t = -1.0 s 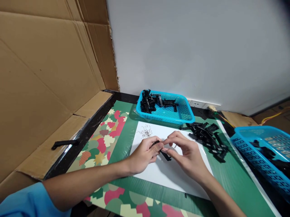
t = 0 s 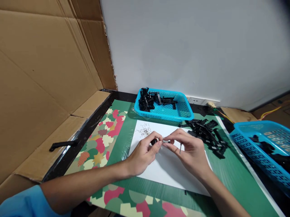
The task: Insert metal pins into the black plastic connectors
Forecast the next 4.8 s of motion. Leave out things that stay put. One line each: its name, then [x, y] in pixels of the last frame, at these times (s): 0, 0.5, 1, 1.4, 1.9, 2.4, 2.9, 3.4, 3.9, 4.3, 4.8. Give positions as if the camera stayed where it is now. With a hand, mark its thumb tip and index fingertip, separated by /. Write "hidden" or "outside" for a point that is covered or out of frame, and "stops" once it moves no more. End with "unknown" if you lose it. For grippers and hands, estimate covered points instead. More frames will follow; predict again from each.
black plastic connector: [157, 141] [156, 141] [165, 149] [163, 151] [162, 151] [163, 150] [162, 149] [161, 146] [164, 141] stops
thin metal rod tool: [180, 147] [180, 146] [189, 145] [185, 150] [180, 156] [175, 152] [177, 151] [174, 147] [172, 139] stops
left hand: [163, 141]/[161, 145] [164, 142]/[163, 146] [164, 153]/[162, 151] [163, 156]/[161, 154] [163, 155]/[161, 155] [164, 155]/[161, 156] [163, 153]/[163, 153] [166, 152]/[166, 148] [166, 145]/[164, 148] stops
right hand: [165, 143]/[164, 140] [167, 141]/[167, 146] [175, 139]/[177, 143] [171, 147]/[173, 152] [171, 147]/[176, 155] [176, 151]/[171, 150] [173, 149]/[173, 149] [173, 146]/[171, 149] [170, 140]/[169, 142] [168, 140]/[166, 141] [168, 140]/[166, 141]

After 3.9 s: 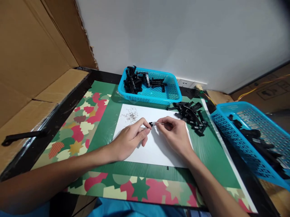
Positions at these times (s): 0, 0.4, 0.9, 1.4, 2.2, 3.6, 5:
black plastic connector: [150, 125] [151, 127] [149, 127] [150, 127] [151, 126] [151, 127] [221, 137]
left hand: [152, 130]/[151, 133] [151, 132]/[150, 134] [151, 130]/[150, 134] [151, 132]/[150, 136] [150, 132]/[154, 137] [140, 141]/[150, 143] [149, 149]/[157, 149]
right hand: [157, 125]/[156, 126] [155, 124]/[153, 125] [155, 124]/[153, 125] [156, 125]/[153, 127] [160, 113]/[162, 117] [156, 116]/[161, 122] [202, 106]/[196, 109]

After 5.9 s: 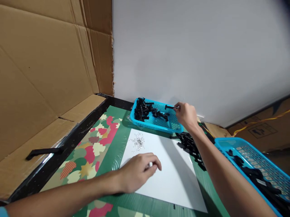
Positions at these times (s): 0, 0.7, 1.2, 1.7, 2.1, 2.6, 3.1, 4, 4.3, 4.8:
black plastic connector: hidden [175, 201] [172, 206] [170, 194] [157, 171] [152, 149] [151, 152] [155, 158] stops
thin metal rod tool: hidden hidden hidden [156, 148] [160, 149] [167, 150] [163, 153] [167, 156] stops
left hand: [156, 166]/[160, 169] [165, 202]/[172, 195] [162, 207]/[165, 201] [162, 193]/[167, 191] [158, 173]/[165, 167] [153, 153]/[153, 155] [155, 151]/[154, 157] [156, 164]/[162, 161] [157, 165]/[163, 161] [156, 163]/[164, 158]

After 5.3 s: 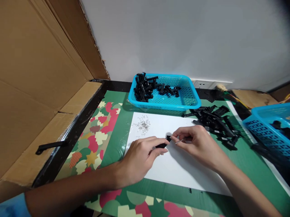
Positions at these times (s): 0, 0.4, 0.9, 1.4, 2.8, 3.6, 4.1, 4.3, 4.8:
black plastic connector: [163, 143] [163, 144] [163, 144] [164, 144] [163, 142] [164, 142] [189, 135] [227, 134] hidden
thin metal rod tool: [179, 142] [178, 141] [179, 146] [178, 139] [178, 131] [186, 123] hidden hidden hidden
left hand: [165, 149]/[173, 143] [164, 149]/[172, 144] [165, 149]/[171, 144] [165, 149]/[172, 144] [160, 148]/[169, 144] [168, 149]/[169, 143] [168, 156]/[169, 134] [163, 155]/[173, 146] [161, 154]/[170, 160]
right hand: [176, 140]/[174, 145] [173, 138]/[174, 144] [174, 139]/[172, 145] [176, 137]/[172, 138] [172, 130]/[175, 135] [185, 120]/[181, 125] [198, 127]/[194, 131] [222, 124]/[218, 127] [174, 91]/[178, 93]

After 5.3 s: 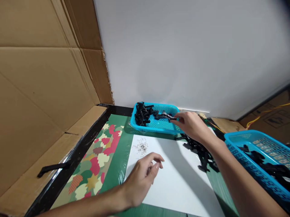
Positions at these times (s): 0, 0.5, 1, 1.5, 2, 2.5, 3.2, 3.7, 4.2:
black plastic connector: [169, 116] [170, 178] [174, 189] [162, 166] [154, 152] [156, 155] [155, 155] [154, 154] [155, 157]
left hand: [160, 163]/[164, 163] [170, 196]/[170, 181] [165, 191]/[163, 193] [166, 174]/[160, 177] [159, 156]/[156, 161] [161, 159]/[159, 164] [159, 157]/[156, 162] [160, 158]/[157, 162] [161, 159]/[157, 166]
right hand: [172, 120]/[174, 122] [175, 179]/[175, 177] [148, 147]/[149, 147] [152, 144]/[154, 147] [163, 157]/[166, 164] [161, 161]/[164, 167] [162, 159]/[161, 161] [163, 159]/[162, 161] [163, 157]/[162, 159]

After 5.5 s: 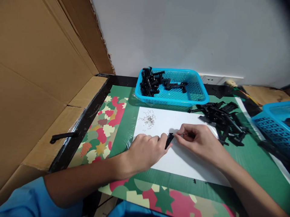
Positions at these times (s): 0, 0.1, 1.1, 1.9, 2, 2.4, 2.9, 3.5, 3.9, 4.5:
black plastic connector: [169, 140] [169, 140] [170, 140] [169, 140] [170, 140] [169, 140] [174, 142] [226, 137] [211, 139] [211, 139]
thin metal rod tool: [179, 134] [179, 134] [179, 124] [181, 129] [180, 129] [181, 130] [186, 146] hidden hidden hidden
left hand: [170, 146]/[162, 143] [170, 146]/[162, 142] [170, 145]/[161, 142] [168, 145]/[161, 141] [168, 145]/[161, 141] [167, 145]/[160, 142] [169, 143]/[165, 141] [169, 151]/[179, 147] [168, 151]/[175, 146] [169, 143]/[175, 136]
right hand: [175, 134]/[183, 143] [175, 134]/[184, 143] [186, 127]/[178, 128] [181, 126]/[181, 131] [180, 127]/[181, 133] [179, 130]/[179, 134] [183, 142]/[177, 140] [223, 137]/[225, 137] [190, 89]/[190, 89] unknown

